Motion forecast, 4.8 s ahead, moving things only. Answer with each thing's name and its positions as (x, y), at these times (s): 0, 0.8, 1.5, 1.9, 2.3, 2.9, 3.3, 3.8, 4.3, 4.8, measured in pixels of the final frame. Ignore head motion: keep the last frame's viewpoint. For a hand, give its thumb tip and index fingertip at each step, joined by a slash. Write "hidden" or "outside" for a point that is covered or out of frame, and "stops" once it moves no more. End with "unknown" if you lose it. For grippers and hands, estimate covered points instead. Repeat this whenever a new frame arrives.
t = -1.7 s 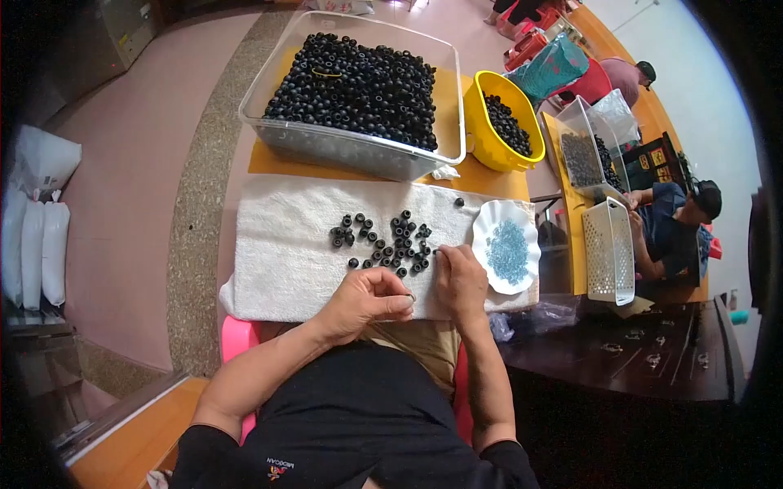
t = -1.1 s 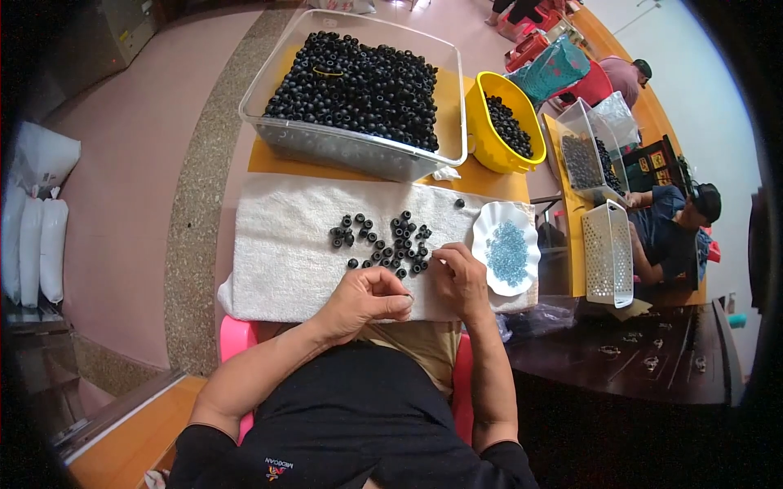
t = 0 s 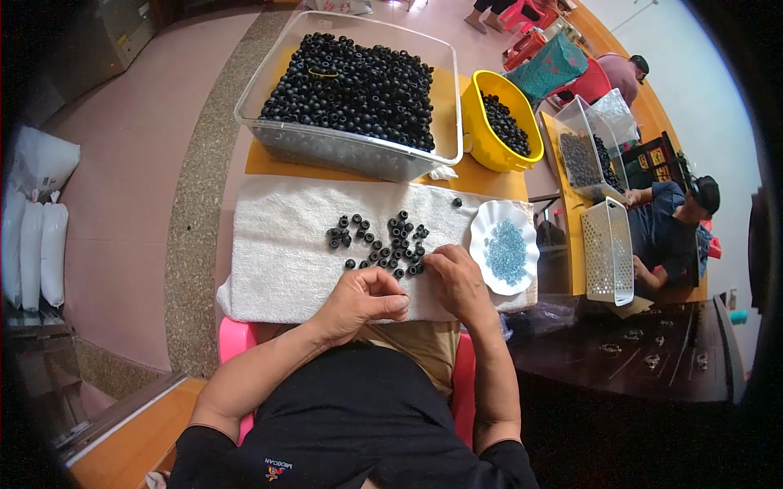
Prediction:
right hand: (439, 270)/(431, 261) (438, 272)/(432, 259) (416, 296)/(410, 290) (414, 296)/(411, 290) (414, 301)/(412, 296) (415, 312)/(413, 308) (409, 301)/(409, 293) (403, 310)/(419, 283) (412, 298)/(434, 275) (407, 300)/(418, 285)

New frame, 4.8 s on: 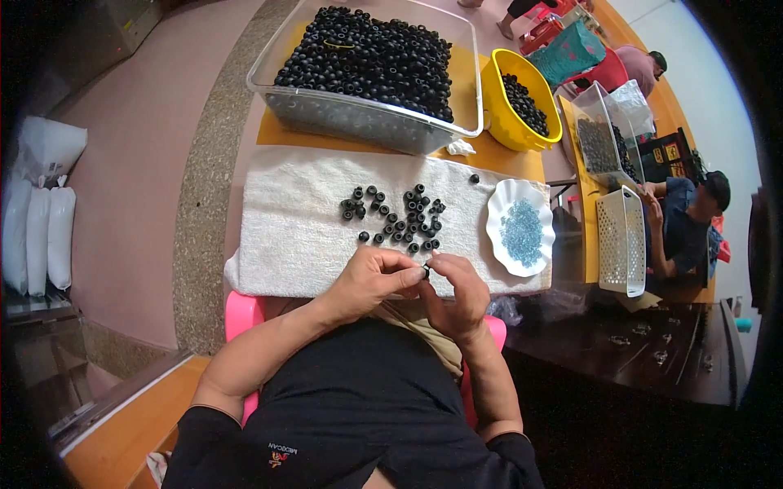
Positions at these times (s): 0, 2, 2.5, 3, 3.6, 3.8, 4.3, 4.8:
black bead: hidden hidden (429, 198) (457, 197) (450, 205) (447, 208) (420, 264) (414, 261)
right hand: (422, 278)/(435, 262) (433, 203)/(423, 186) (432, 210)/(424, 191) (461, 205)/(458, 192) (456, 197)/(444, 180) (450, 218)/(445, 199) (413, 274)/(413, 253) (419, 270)/(424, 258)

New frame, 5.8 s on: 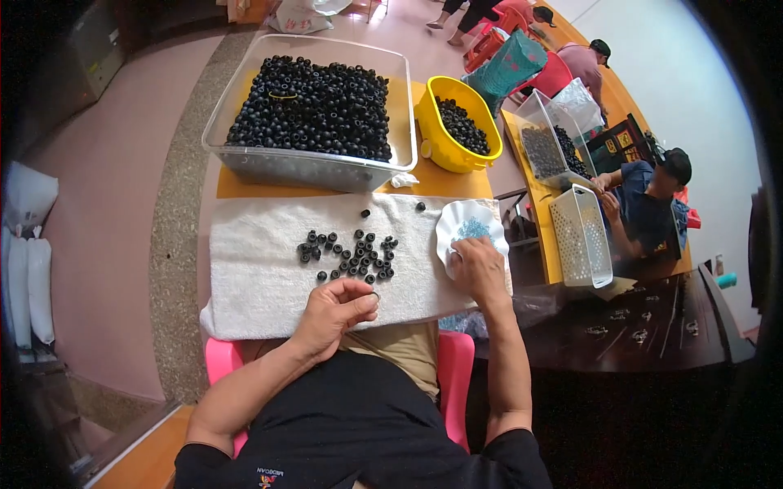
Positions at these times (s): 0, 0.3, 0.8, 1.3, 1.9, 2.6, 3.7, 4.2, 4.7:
left hand: (370, 298)/(368, 291) (372, 299)/(370, 292) (372, 301)/(371, 294) (374, 303)/(372, 296) (373, 304)/(376, 297) (375, 300)/(381, 293) (374, 302)/(379, 300) stops
right hand: (458, 259)/(457, 249) (459, 255)/(457, 249) (463, 251)/(460, 245) (461, 256)/(468, 247) (458, 263)/(456, 256) (399, 294)/(394, 288) (384, 303)/(385, 300) stops

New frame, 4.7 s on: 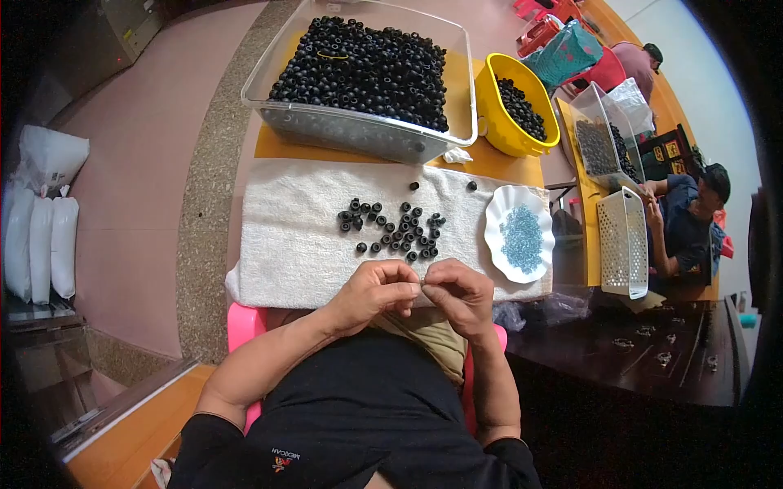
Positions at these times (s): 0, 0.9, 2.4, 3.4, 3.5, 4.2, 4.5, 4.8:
left hand: (416, 288)/(419, 287) (418, 294)/(421, 290) (419, 292)/(422, 289) (422, 307)/(421, 301) (422, 306)/(421, 301) (417, 292)/(416, 287) stops
right hand: (427, 288)/(427, 281) (430, 301)/(429, 285) (429, 301)/(429, 292) (431, 313)/(431, 304) (431, 312)/(431, 304) (422, 303)/(423, 287) (425, 302)/(429, 281) (453, 232)/(451, 221)

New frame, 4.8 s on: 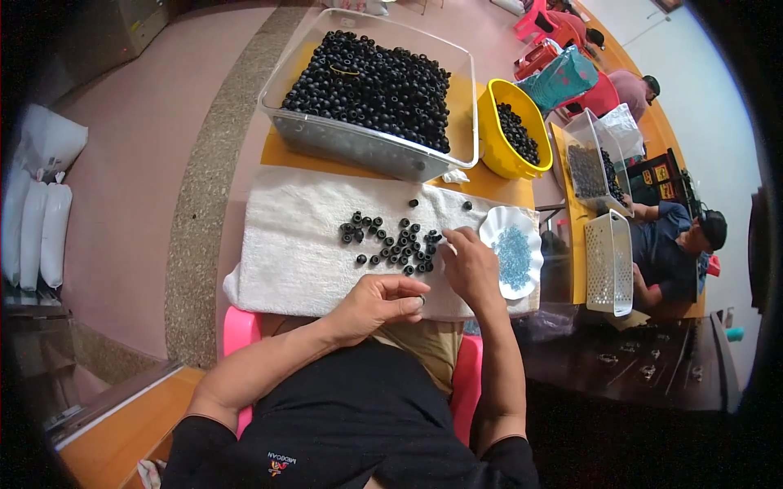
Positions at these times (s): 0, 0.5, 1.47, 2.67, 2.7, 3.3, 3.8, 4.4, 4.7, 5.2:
black bead: (422, 298) hidden hidden hidden hidden (418, 291) (422, 289) (417, 289) (413, 285) (440, 265)
left hand: (417, 302)/(426, 292) (417, 298)/(424, 293) (413, 292)/(418, 287) (416, 303)/(414, 292) (416, 303)/(414, 293) (412, 297)/(408, 288) (410, 280)/(413, 281) (410, 286)/(417, 291) (406, 281)/(412, 287) (405, 283)/(410, 282)
right hand: (448, 248)/(446, 238) (446, 245)/(449, 238) (446, 258)/(443, 253) (426, 298)/(419, 294) (425, 298)/(419, 294) (419, 306)/(419, 287) (418, 298)/(428, 279) (415, 297)/(422, 277) (412, 291)/(418, 274) (441, 271)/(450, 253)

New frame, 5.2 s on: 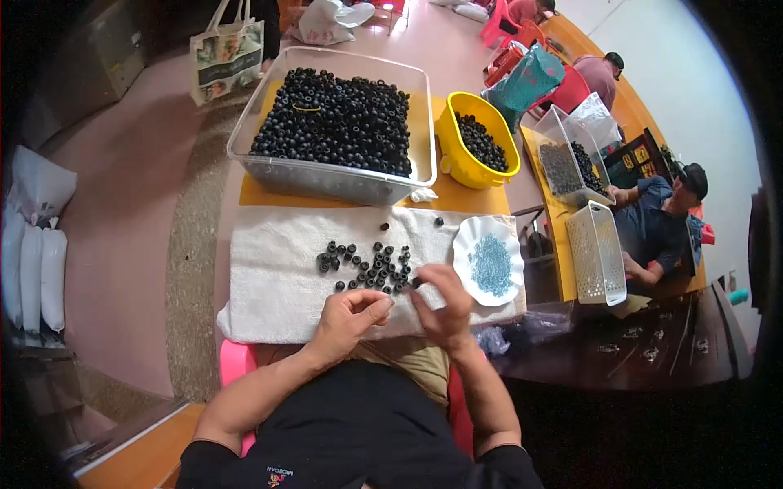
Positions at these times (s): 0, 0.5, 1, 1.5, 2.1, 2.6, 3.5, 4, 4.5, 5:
right hand: (418, 288)/(423, 270) (474, 192)/(475, 183) (433, 239)/(428, 229) (449, 230)/(444, 220) (393, 314)/(395, 298) (393, 315)/(392, 301) (394, 319)/(398, 306) (393, 321)/(397, 309) (397, 321)/(402, 312) (393, 328)/(400, 313)

